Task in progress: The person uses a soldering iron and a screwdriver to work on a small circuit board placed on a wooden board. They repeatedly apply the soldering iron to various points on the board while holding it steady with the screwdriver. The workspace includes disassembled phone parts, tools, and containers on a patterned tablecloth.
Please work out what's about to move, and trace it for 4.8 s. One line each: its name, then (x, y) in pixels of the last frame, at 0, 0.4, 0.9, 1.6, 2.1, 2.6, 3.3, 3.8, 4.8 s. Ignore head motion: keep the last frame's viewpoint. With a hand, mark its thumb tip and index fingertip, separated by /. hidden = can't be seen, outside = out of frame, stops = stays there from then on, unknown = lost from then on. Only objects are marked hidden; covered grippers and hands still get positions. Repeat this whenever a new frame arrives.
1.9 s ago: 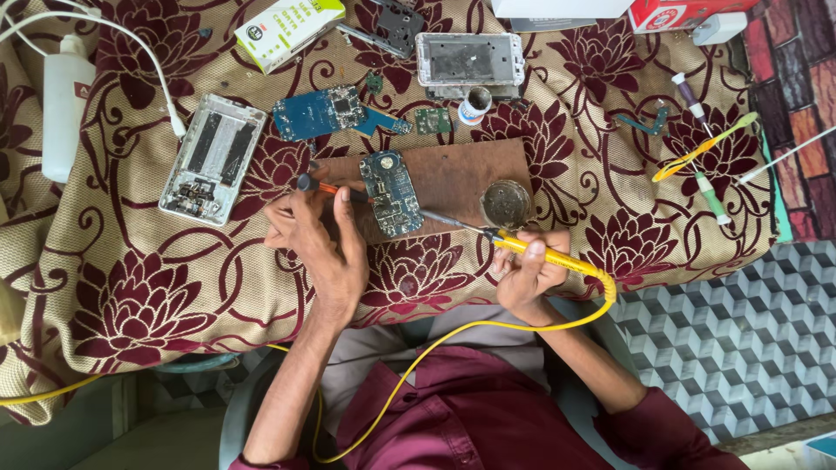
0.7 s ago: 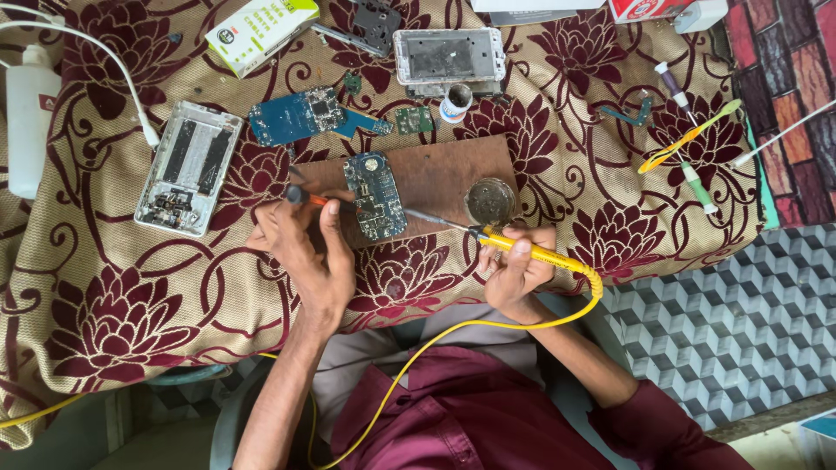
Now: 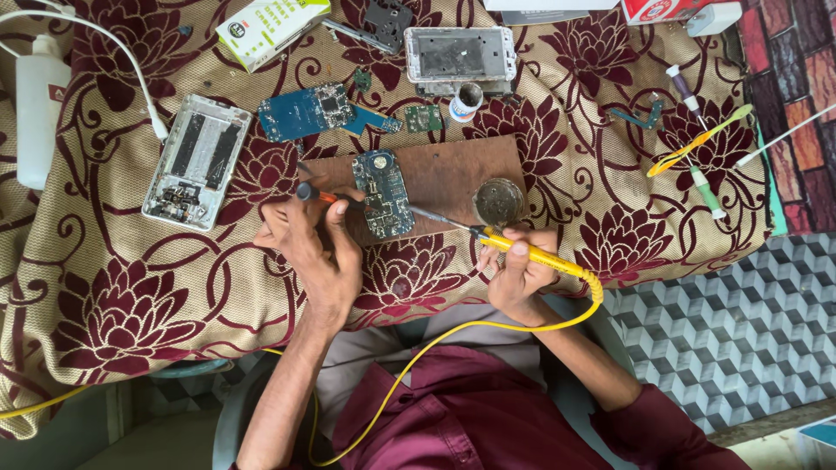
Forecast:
right hand: (517, 247)/(512, 236) (520, 249)/(513, 237) (525, 249)/(517, 241) (526, 243)/(517, 235) (525, 243)/(514, 234) (537, 238)/(524, 232) (534, 236)/(521, 232) stops

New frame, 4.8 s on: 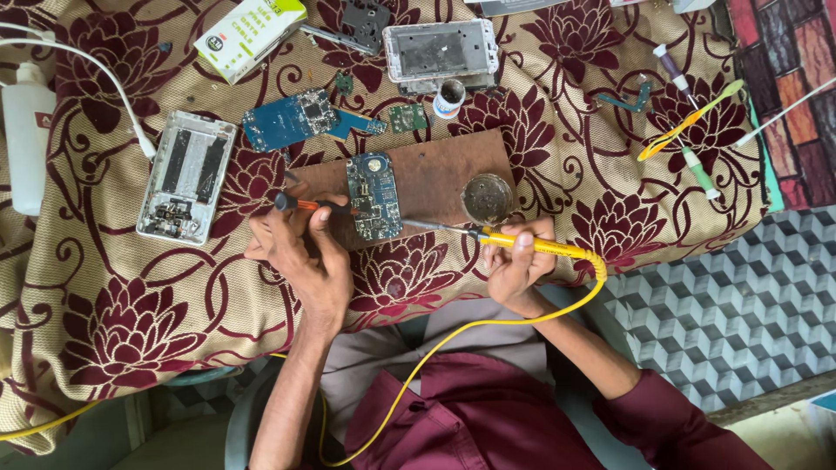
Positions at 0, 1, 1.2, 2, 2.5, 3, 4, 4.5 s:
yellow soldering iron: (506, 240) (501, 234) (503, 235) (498, 228) stops
orange screwdriver with dark cap: (302, 204) (308, 209) (309, 205) (324, 204) stops
left hand: (323, 207)/(309, 191) (330, 208)/(327, 209) (333, 206)/(324, 200) (342, 206)/(330, 203) (345, 212)/(332, 210) (338, 208)/(327, 204) (340, 210)/(330, 205) (342, 209)/(334, 208)
right hand: (526, 236)/(515, 233) (515, 243)/(506, 225) (513, 252)/(509, 229) (519, 236)/(505, 222) (513, 228)/(500, 223) (518, 226)/(502, 224) stops

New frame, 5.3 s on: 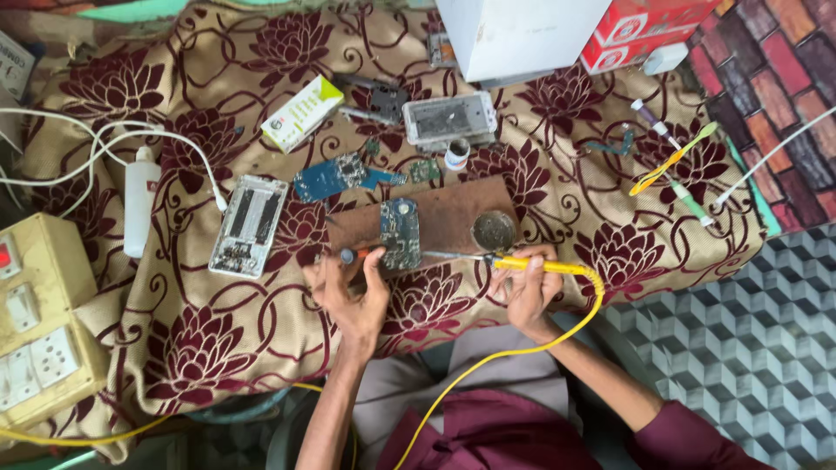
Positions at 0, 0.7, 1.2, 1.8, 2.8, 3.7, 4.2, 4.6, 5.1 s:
yellow soldering iron: (515, 264) (564, 243) (573, 238) (553, 243) (566, 233) (514, 274) stops
right hand: (538, 260)/(520, 256) (586, 231)/(565, 240) (598, 227)/(576, 235) (569, 230)/(555, 239) (581, 225)/(568, 229) (534, 271)/(518, 267) stops

